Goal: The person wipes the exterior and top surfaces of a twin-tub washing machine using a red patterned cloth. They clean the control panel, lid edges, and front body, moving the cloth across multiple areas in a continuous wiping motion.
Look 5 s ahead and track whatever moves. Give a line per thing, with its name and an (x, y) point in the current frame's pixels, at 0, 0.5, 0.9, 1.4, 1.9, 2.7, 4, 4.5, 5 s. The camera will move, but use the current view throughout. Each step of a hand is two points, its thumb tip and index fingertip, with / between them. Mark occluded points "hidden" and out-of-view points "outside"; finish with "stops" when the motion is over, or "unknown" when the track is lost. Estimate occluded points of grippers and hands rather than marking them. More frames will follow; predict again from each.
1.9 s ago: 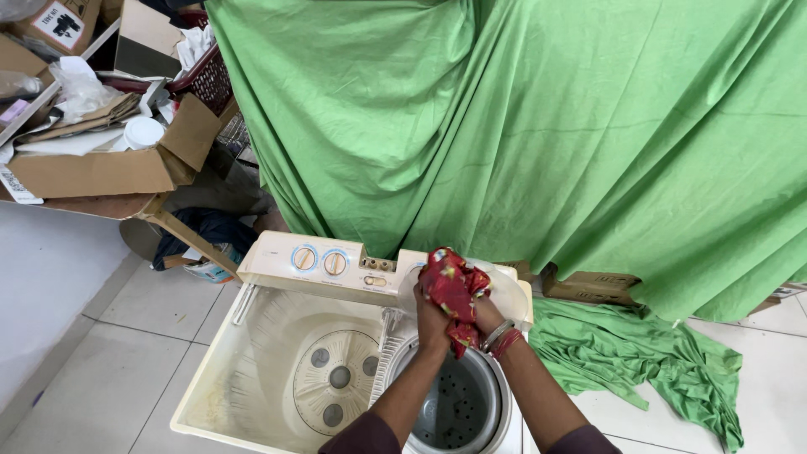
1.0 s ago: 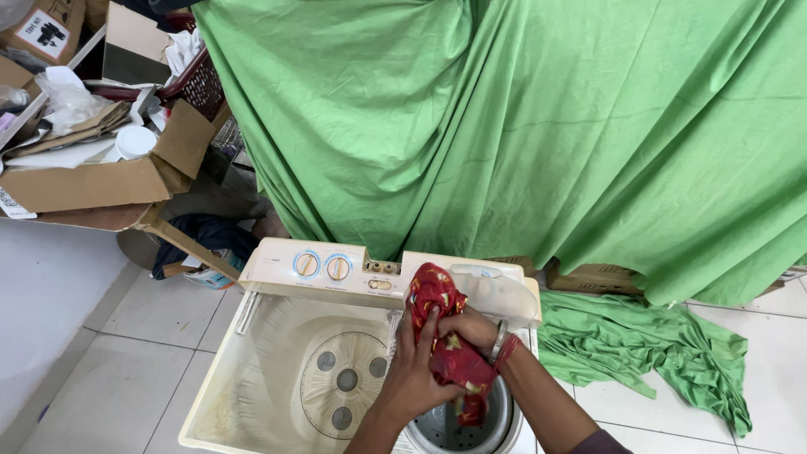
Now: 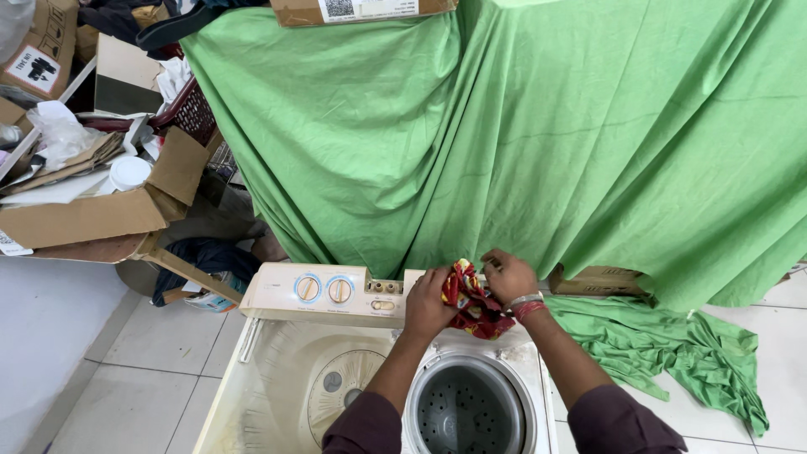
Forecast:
red patterned cloth: (472, 301) (425, 337) (460, 307) (432, 312) (451, 309) (440, 308) (484, 334) (448, 320) (500, 347)
translucent plastic spin-tub lid: (474, 298) (468, 310) (487, 308) (476, 309) (478, 308) (471, 307) (466, 306) (486, 310) (477, 311)
left hand: (465, 300)/(450, 267) (412, 338)/(400, 306) (438, 314)/(438, 278) (413, 320)/(410, 288) (428, 311)/(428, 277) (427, 309)/(420, 275) (450, 341)/(444, 322) (424, 308)/(426, 291) (419, 350)/(407, 324)
right hand: (487, 265)/(485, 259) (498, 265)/(489, 269) (495, 267)/(486, 273) (497, 269)/(488, 275) (498, 270)/(490, 276) (498, 260)/(490, 266) (501, 320)/(500, 312) (461, 302)/(440, 303) (518, 334)/(517, 335)

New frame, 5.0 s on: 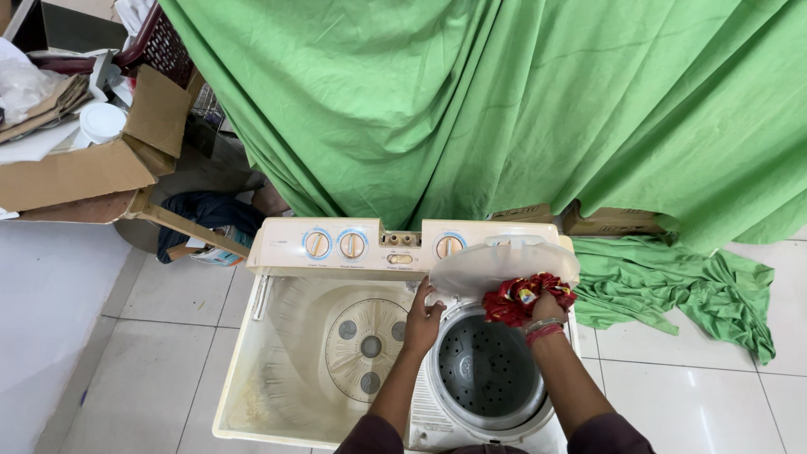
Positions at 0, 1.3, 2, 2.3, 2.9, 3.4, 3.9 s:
red patterned cloth: (525, 298) (490, 270) (475, 282) (547, 279) (535, 267) (538, 299) (491, 302)
left hand: (439, 305)/(425, 278) (486, 287)/(472, 255) (458, 280)/(446, 250) (471, 288)/(444, 253) (477, 295)/(443, 254) (485, 298)/(445, 261) (525, 345)/(489, 288)
right hand: (545, 284)/(543, 284) (482, 277)/(493, 262) (473, 277)/(478, 262) (550, 276)/(579, 273) (530, 275)/(572, 246) (527, 296)/(540, 289) (484, 291)/(469, 300)

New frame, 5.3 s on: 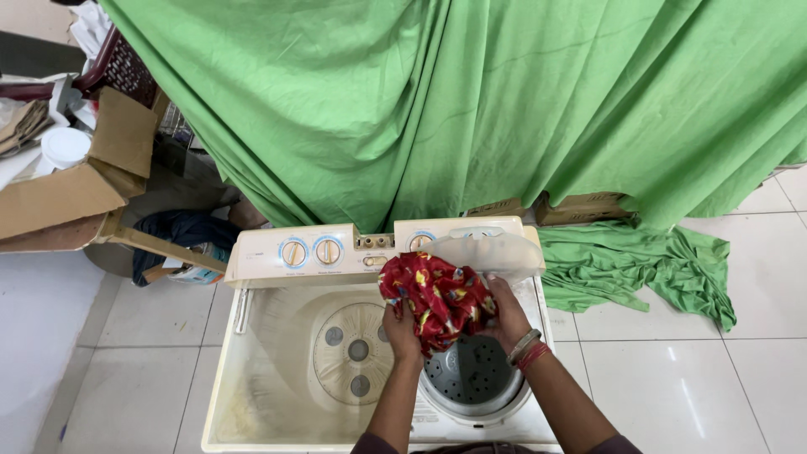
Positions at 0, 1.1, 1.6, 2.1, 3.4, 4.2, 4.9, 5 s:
red patterned cloth: (436, 296) (489, 275) (506, 248) (523, 250) (497, 285) (464, 293) (519, 246) (499, 238)
left hand: (404, 297)/(409, 296) (476, 283)/(491, 276) (456, 258)/(442, 230) (464, 266)/(446, 229) (496, 302)/(480, 282) (442, 299)/(442, 289) (468, 268)/(453, 235) (464, 259)/(452, 230)
right hand: (494, 279)/(484, 280) (487, 283)/(480, 278) (508, 255)/(532, 219) (520, 252)/(533, 232) (509, 271)/(490, 270) (500, 291)/(531, 270) (520, 258)/(547, 225) (501, 264)/(512, 216)

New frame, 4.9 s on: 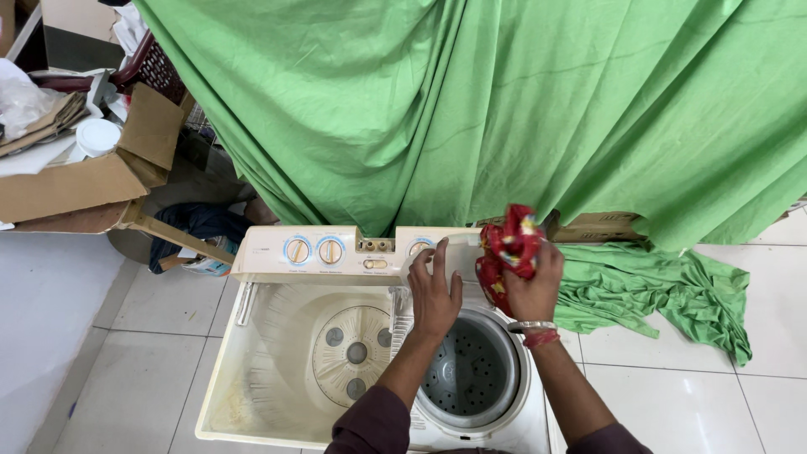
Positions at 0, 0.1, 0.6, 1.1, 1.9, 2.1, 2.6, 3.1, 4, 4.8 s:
red patterned cloth: (508, 255) (490, 246) (504, 267) (493, 296) (451, 249) (447, 249) (417, 285) (443, 257) (447, 259) (441, 281)
left hand: (457, 274)/(444, 241) (453, 264)/(442, 235) (454, 269)/(441, 232) (459, 292)/(440, 257) (447, 253)/(433, 216) (442, 256)/(426, 225) (413, 286)/(394, 266) (434, 258)/(426, 231) (437, 263)/(440, 236) (431, 276)/(421, 286)
right hand: (509, 267)/(536, 236) (491, 272)/(503, 226) (507, 258)/(519, 246) (503, 282)/(491, 278) (486, 231)/(479, 240) (481, 217)/(487, 216) (481, 228)/(483, 229) (489, 225)/(488, 228) (491, 232)/(489, 238) (496, 253)/(509, 239)

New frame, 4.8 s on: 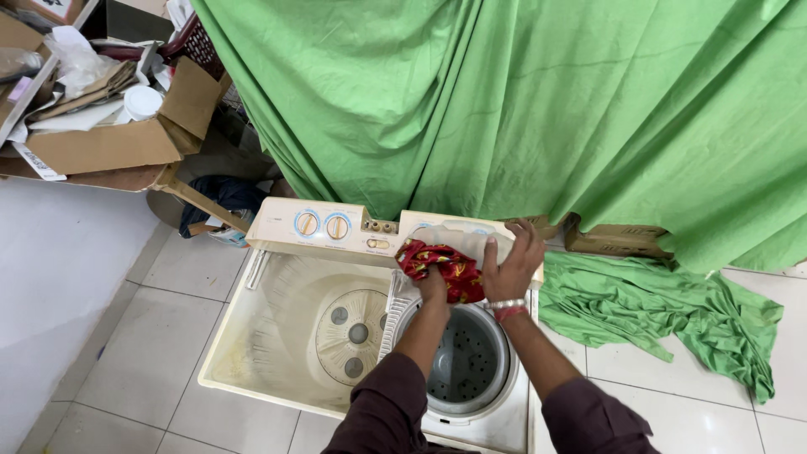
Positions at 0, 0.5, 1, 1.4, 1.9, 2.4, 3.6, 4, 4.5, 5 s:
red patterned cloth: (443, 269) (490, 238) (487, 280) (453, 251) (502, 252) (482, 246) (502, 284) (428, 262) (448, 222) (399, 241)
translucent plastic spin-tub lid: (469, 250) (461, 249) (473, 250) (487, 246) (455, 248) (452, 254) (477, 253) (484, 253) (476, 244) (452, 245)
left hand: (432, 262)/(423, 272) (463, 248)/(456, 245) (435, 240)/(428, 227) (439, 250)/(423, 222) (437, 242)/(421, 227) (438, 248)/(427, 226) (448, 259)/(410, 227) (450, 277)/(416, 261) (452, 259)/(447, 208) (413, 247)/(400, 233)
right hand: (489, 240)/(504, 227) (491, 241)/(510, 242) (489, 258)/(478, 254) (469, 235)/(464, 235) (506, 249)/(540, 240) (483, 244)/(491, 215) (510, 273)/(545, 285) (435, 270)/(422, 275) (446, 239)/(438, 247) (463, 218)/(471, 217)

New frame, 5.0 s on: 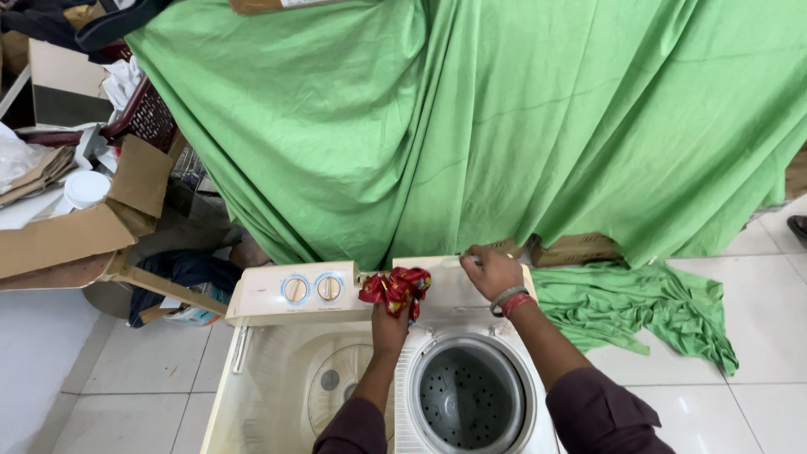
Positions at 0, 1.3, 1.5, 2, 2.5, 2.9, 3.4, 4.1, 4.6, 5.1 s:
red patterned cloth: (396, 289) (423, 320) (477, 289) (480, 264) (504, 271) (492, 255) (518, 290) (494, 293) (468, 276) (481, 284)
translucent plastic spin-tub lid: (454, 285) (466, 283) (461, 290) (468, 293) (455, 289) (454, 288) (477, 282) (465, 286) (464, 295) (461, 289)
left hand: (411, 293)/(395, 281) (420, 309)/(435, 306) (478, 309)/(487, 307) (453, 281)/(448, 279) (498, 305)/(496, 284) (516, 312)/(510, 295) (463, 272)/(458, 253) (472, 281)/(455, 255) (471, 290)/(456, 260) (466, 288)/(453, 261)
right hand: (462, 258)/(467, 256) (478, 279)/(499, 257) (475, 305)/(499, 293) (498, 270)/(520, 243) (501, 277)/(510, 256) (481, 287)/(497, 241) (509, 293)/(524, 267) (504, 287)/(501, 275) (469, 296)/(472, 244) (480, 273)/(486, 246)

